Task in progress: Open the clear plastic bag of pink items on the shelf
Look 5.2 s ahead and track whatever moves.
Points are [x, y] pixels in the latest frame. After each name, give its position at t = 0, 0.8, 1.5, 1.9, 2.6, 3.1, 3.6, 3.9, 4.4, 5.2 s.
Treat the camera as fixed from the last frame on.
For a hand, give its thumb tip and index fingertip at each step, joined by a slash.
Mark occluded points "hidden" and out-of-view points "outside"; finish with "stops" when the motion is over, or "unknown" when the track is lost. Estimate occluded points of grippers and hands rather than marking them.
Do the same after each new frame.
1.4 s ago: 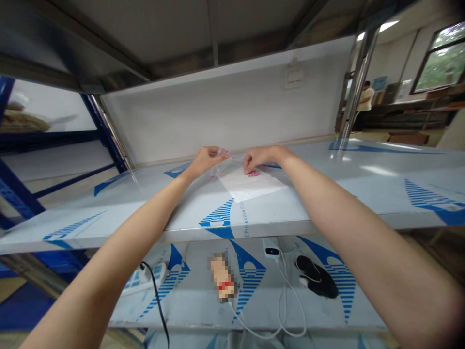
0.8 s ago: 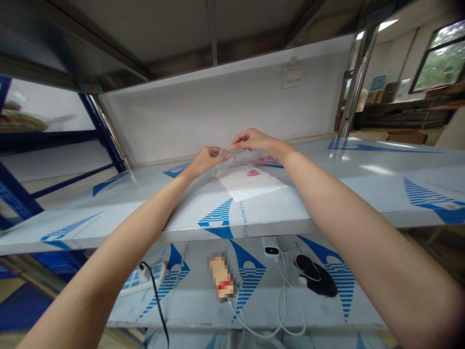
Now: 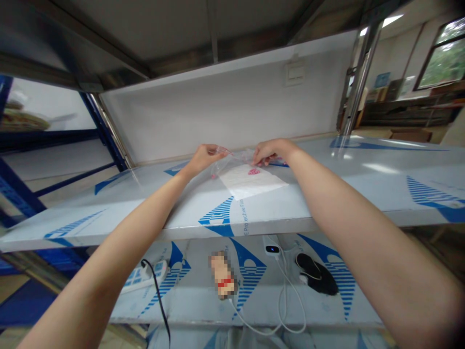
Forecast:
small pink bead: hidden [252, 170] [230, 152] hidden hidden hidden hidden hidden hidden hidden
small pink bead: hidden hidden hidden hidden [255, 170] [242, 155] [229, 150] hidden hidden hidden
small pink bead: hidden hidden hidden hidden hidden hidden hidden hidden [249, 171] [231, 148]
right hand: [253, 167]/[256, 168] [251, 176]/[254, 171] [226, 157]/[227, 150] [246, 169]/[251, 167] [253, 176]/[258, 169] [238, 160]/[242, 159] [225, 151]/[227, 150] [240, 159]/[244, 158] [245, 178]/[250, 174] [230, 149]/[231, 150]

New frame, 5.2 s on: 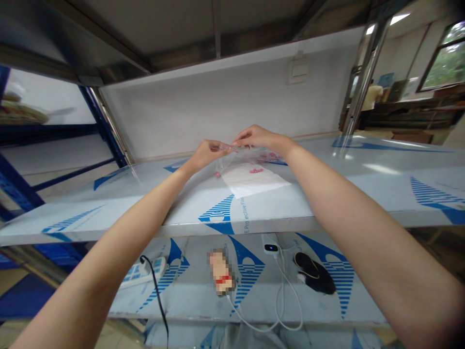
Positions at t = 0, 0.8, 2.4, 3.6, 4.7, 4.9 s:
small pink bead: hidden hidden hidden [252, 169] [232, 147] [233, 145]
right hand: [232, 146]/[232, 147] [244, 174]/[251, 170] [246, 169]/[253, 166] [249, 174]/[253, 169] [230, 149]/[231, 150] [231, 146]/[233, 146]

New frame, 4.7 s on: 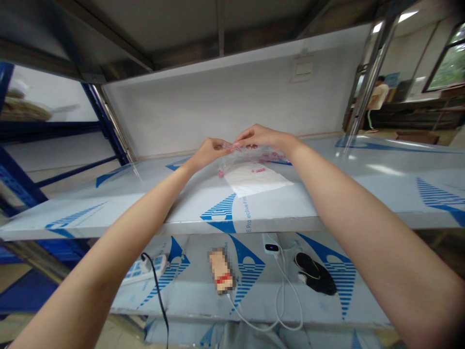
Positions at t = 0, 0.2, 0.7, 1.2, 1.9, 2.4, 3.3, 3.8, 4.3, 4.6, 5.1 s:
small pink bead: hidden hidden hidden hidden [252, 170] [248, 162] [234, 146] hidden hidden hidden hidden
small pink bead: hidden hidden hidden hidden hidden hidden hidden hidden [260, 170] [242, 148] [233, 145]
right hand: [232, 148]/[233, 148] [233, 144]/[234, 145] [248, 176]/[253, 171] [229, 141]/[233, 140] [255, 173]/[251, 170] [247, 168]/[248, 166] [231, 149]/[237, 149] [256, 171]/[254, 166] [263, 176]/[262, 171] [241, 153]/[241, 153] [233, 146]/[235, 149]

